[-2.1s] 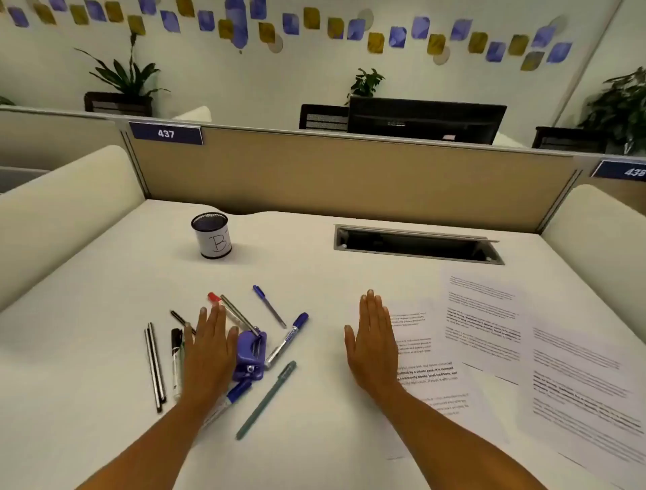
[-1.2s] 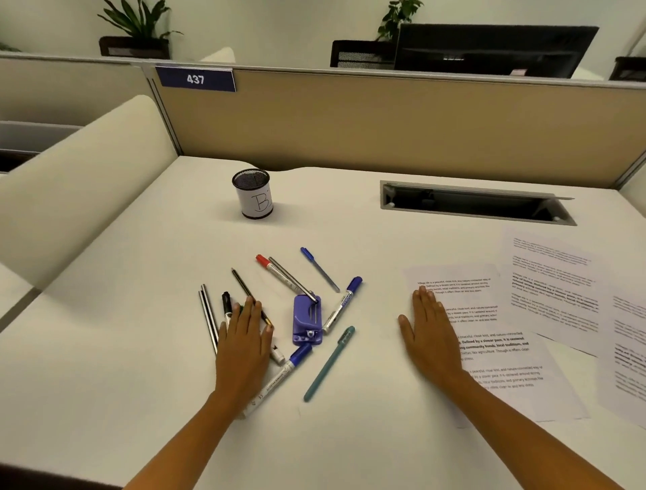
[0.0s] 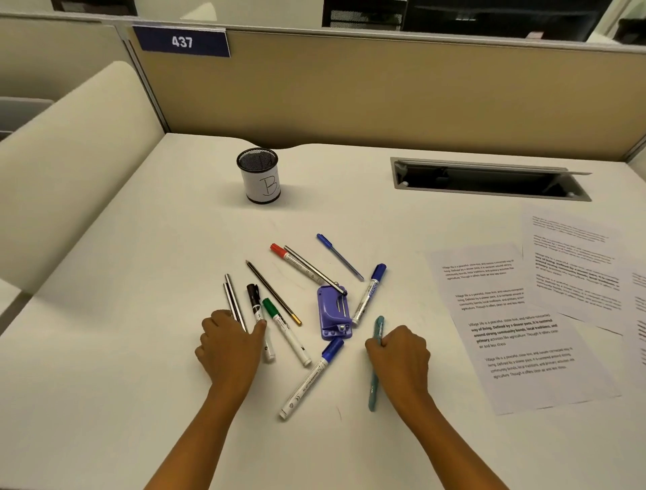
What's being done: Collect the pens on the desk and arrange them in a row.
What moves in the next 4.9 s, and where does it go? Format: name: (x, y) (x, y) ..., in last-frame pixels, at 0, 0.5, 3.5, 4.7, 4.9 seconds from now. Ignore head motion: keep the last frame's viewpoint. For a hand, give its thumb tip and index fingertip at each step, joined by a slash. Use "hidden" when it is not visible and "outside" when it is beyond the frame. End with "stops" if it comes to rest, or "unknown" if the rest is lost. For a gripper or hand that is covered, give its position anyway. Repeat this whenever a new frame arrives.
teal pen: (376, 363) (395, 340) hidden (392, 279) (378, 274)
green-capped marker: (287, 332) (287, 332) (278, 314) (390, 284) (374, 281)
black-capped marker: (260, 322) (249, 309) (261, 291) hidden hidden
blue-capped marker: (311, 379) (311, 379) (311, 379) (300, 361) (291, 345)
blue-capped marker: (368, 294) (368, 294) (368, 294) (368, 294) (361, 311)
pair of black and silver pencils: (235, 305) (241, 304) (274, 279) (390, 255) (374, 249)
left hand: (261, 322)/(227, 319) (257, 326)/(241, 334) (279, 314)/(268, 297) (302, 348)/(311, 348) (286, 332)/(305, 332)
right hand: (372, 334)/(384, 347) (389, 327)/(385, 337) (263, 312)/(253, 305) (374, 288)/(395, 297) (358, 287)/(383, 296)

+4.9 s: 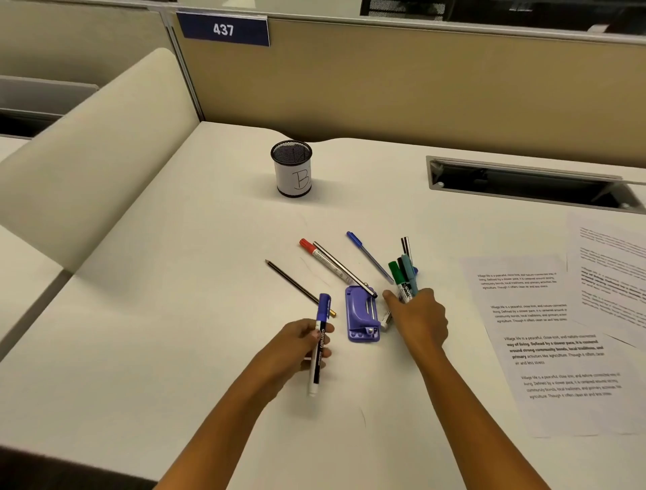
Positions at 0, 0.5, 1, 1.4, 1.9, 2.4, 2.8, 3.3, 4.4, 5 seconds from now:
teal pen: (411, 278) (431, 287) (349, 294) (337, 296) (341, 337) (322, 339) (282, 320) (259, 314) (278, 326) (276, 330)
green-capped marker: (401, 283) (417, 293) (341, 297) (330, 305) (322, 340) (308, 342) (262, 319) (249, 326) (268, 337) (268, 342)
blue-capped marker: (319, 345) (313, 333) (329, 302) (321, 286) (321, 320) (302, 319) (246, 296) hidden hidden hidden
blue-capped marker: (390, 314) (407, 326) (382, 322) (361, 319) (331, 314) (312, 311) hidden hidden hidden hidden
red-capped marker: (326, 262) (326, 262) (326, 262) (326, 262) (326, 262) (326, 262) (326, 262) (317, 255) (351, 220) (285, 260)
blue ballpoint pen: (369, 257) (369, 257) (369, 257) (369, 257) (369, 257) (369, 257) (369, 257) (354, 236) (355, 231) (287, 273)
black pencil with gold end: (300, 288) (300, 288) (300, 288) (300, 288) (300, 288) (300, 288) (300, 288) (300, 288) (300, 288) (276, 270)
pair of black and silver pencils: (407, 252) (434, 259) (343, 263) (339, 268) (311, 274) (280, 280) (257, 285) (224, 279) (248, 289) (247, 294)
black and silver pencil: (345, 269) (345, 269) (345, 269) (345, 269) (345, 269) (345, 269) (345, 269) (320, 250) (350, 217) hidden
left hand: (315, 331)/(334, 332) (326, 311)/(334, 317) (353, 300)/(355, 296) (366, 309)/(345, 286) (362, 335)/(346, 315) (340, 327)/(331, 321) (287, 297)/(282, 294) (261, 290)/(260, 300) (282, 304)/(280, 314) (280, 306)/(278, 316)
right hand: (389, 290)/(414, 301) (403, 299)/(407, 308) (331, 312)/(342, 296) (323, 321)/(319, 302) unknown

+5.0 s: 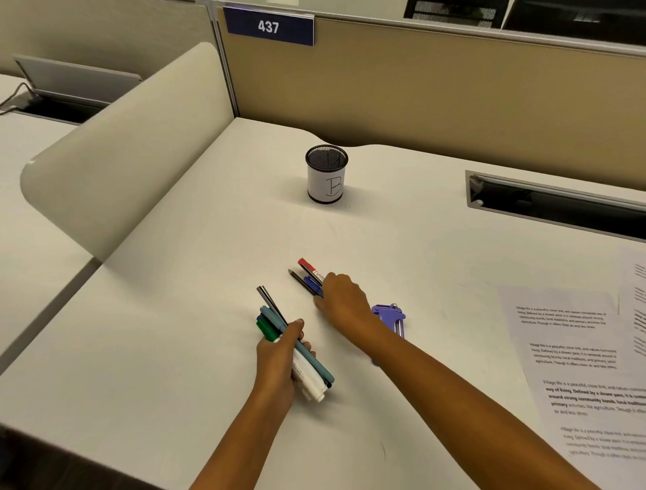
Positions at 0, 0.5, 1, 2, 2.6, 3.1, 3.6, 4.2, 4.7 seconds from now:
teal pen: (298, 346) (302, 341) (280, 320) (310, 318) (321, 331) (332, 341) (330, 345) (325, 345) (297, 317)
green-capped marker: (289, 358) (293, 355) (270, 323) (298, 323) (308, 332) (318, 340) (314, 345) (309, 346) (282, 323)
blue-capped marker: hidden hidden (262, 311) (298, 297) (304, 317) (314, 325) (311, 329) (308, 328) (274, 307)
blue-capped marker: hidden hidden hidden (309, 285) (314, 305) (325, 316) (326, 320) (321, 319) hidden
red-capped marker: (313, 273) (305, 287) (280, 306) (322, 318) (333, 329) (344, 336) (342, 337) (339, 336) (306, 313)
blue ballpoint pen: (314, 286) (303, 297) (282, 295) (327, 297) hidden hidden hidden hidden hidden
black pencil with gold end: (306, 285) (305, 301) hidden hidden hidden hidden hidden hidden hidden
pair of black and silver pencils: (272, 304) (274, 302) (266, 284) (323, 278) (317, 289) (321, 298) (313, 312) (313, 302) (276, 277)
left hand: (304, 321)/(301, 330) (298, 307)/(307, 321) (302, 304)/(303, 305) (351, 314)/(322, 287) (358, 317)/(320, 288) (367, 323)/(329, 294) (362, 326)/(328, 301) (352, 331)/(332, 303) (313, 310)/(294, 294)
right hand: (318, 297)/(329, 288) (303, 311)/(314, 314) (289, 342)/(298, 306) (299, 320)/(296, 304) (306, 326)/(302, 309) unknown

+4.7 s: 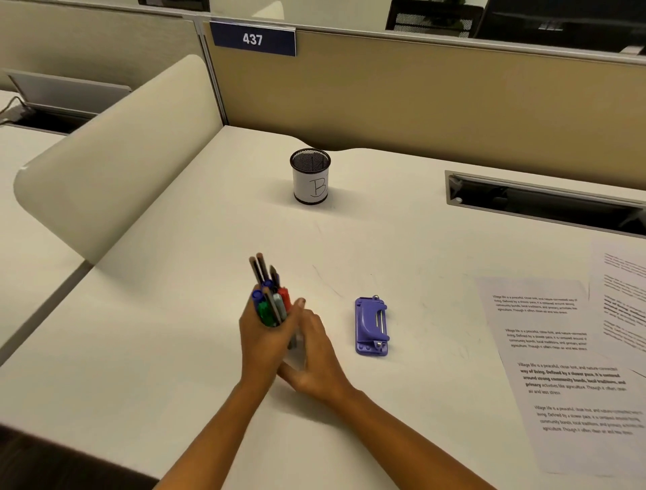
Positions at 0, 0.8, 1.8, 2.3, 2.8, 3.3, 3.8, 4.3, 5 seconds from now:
teal pen: (281, 307) hidden hidden (201, 274) (199, 275) (198, 278) (196, 279) (197, 279) (183, 300)
green-capped marker: (266, 313) (194, 284) (182, 275) (190, 282) (193, 285) (197, 288) (195, 288) (195, 289) (182, 314)
blue-capped marker: (258, 298) (185, 279) (177, 270) (183, 277) (181, 277) (181, 278) (180, 277) (179, 277) (165, 303)
blue-capped marker: hidden hidden hidden (174, 272) (170, 270) (169, 270) (167, 270) (166, 270) (148, 297)
red-capped marker: (286, 299) hidden (190, 272) (194, 269) (189, 277) (190, 278) (188, 278) (188, 278) (176, 298)
blue ballpoint pen: hidden hidden hidden hidden (163, 261) (162, 260) (161, 259) (160, 260) (144, 284)
black pencil with gold end: hidden hidden (188, 258) (187, 262) (182, 263) (180, 264) (178, 264) (178, 264) (162, 290)
pair of black and silver pencils: (259, 270) (193, 260) (171, 258) (172, 257) (171, 256) (170, 255) (168, 255) (168, 256) (147, 286)
left hand: (296, 300)/(277, 286) (216, 295)/(189, 292) (208, 281)/(159, 283) (207, 286)/(159, 275) (210, 288)/(154, 269) (212, 290)/(155, 267) (209, 293)/(155, 268) (210, 293)/(157, 269) (283, 307)/(274, 276)
right hand: (270, 351)/(281, 312) (279, 306)/(293, 278) (274, 289)/(288, 263) (275, 289)/(289, 264) (276, 289)/(289, 263) (276, 289)/(289, 264) (276, 289)/(289, 264) (276, 289)/(289, 264) (322, 283)/(329, 263)

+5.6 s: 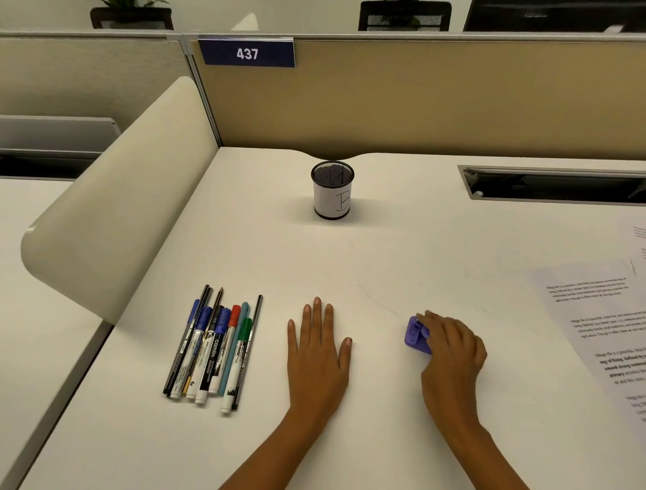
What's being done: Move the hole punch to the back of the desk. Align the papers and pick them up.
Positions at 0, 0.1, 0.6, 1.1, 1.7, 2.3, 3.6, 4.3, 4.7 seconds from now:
purple hole punch: (429, 335) (432, 340) (439, 339) (512, 271) (542, 202) (529, 203) (568, 209) stops
printed paper sheet: (604, 349) (604, 349) (604, 349) (604, 349) (604, 349) (604, 349) (610, 360) (581, 427) (574, 433)
printed paper sheet: (638, 248) (638, 248) (638, 248) (638, 248) (638, 248) (638, 248) outside (628, 339) (628, 339)
left hand: (345, 335)/(327, 306) (345, 334)/(327, 305) (347, 335)/(327, 308) (442, 293)/(422, 264) (502, 284)/(472, 261) (503, 284)/(476, 260) (577, 356)/(548, 320) (575, 356)/(528, 318) (559, 352)/(523, 320)
right hand: (443, 370)/(427, 323) (442, 368)/(429, 325) (410, 344)/(475, 329) (475, 268)/(541, 266) (517, 197)/(560, 202) (502, 200)/(547, 201) outside outside outside

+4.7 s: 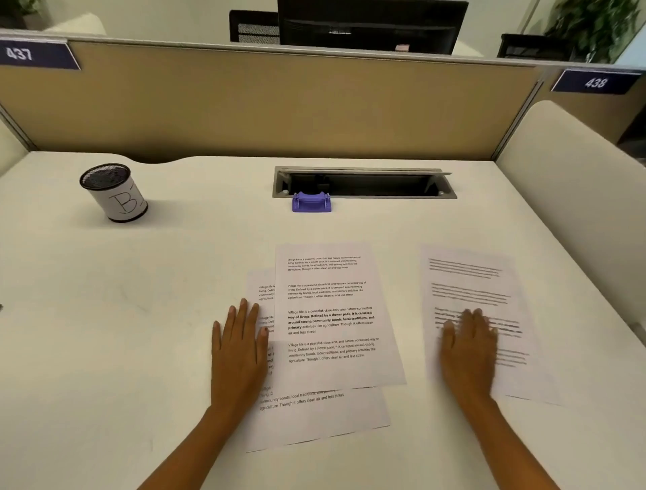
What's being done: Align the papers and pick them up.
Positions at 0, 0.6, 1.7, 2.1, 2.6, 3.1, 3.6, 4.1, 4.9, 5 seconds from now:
printed paper sheet: (311, 402) (309, 418) (321, 429) (324, 423) (306, 336) hidden hidden hidden hidden hidden
printed paper sheet: (331, 313) (285, 317) hidden hidden hidden hidden hidden hidden hidden hidden
printed paper sheet: (479, 318) (357, 322) (315, 322) (311, 315) (298, 223) (311, 264) (309, 262) (312, 265) (305, 271) (300, 275)
left hand: (261, 330)/(254, 305) (258, 329)/(248, 302) (256, 328)/(256, 306) (248, 319)/(246, 302) (224, 232)/(225, 227) (233, 244)/(235, 239) (234, 269)/(234, 263) (238, 281)/(237, 281) (196, 258)/(164, 221) (200, 262)/(197, 238)
right hand: (451, 328)/(471, 321) (392, 325)/(410, 307) (334, 329)/(371, 307) (358, 309)/(354, 287) (358, 243)/(364, 226) (366, 256)/(368, 246) (366, 272)/(363, 268) (367, 286)/(361, 277) (349, 260)/(350, 243) (333, 265)/(340, 241)

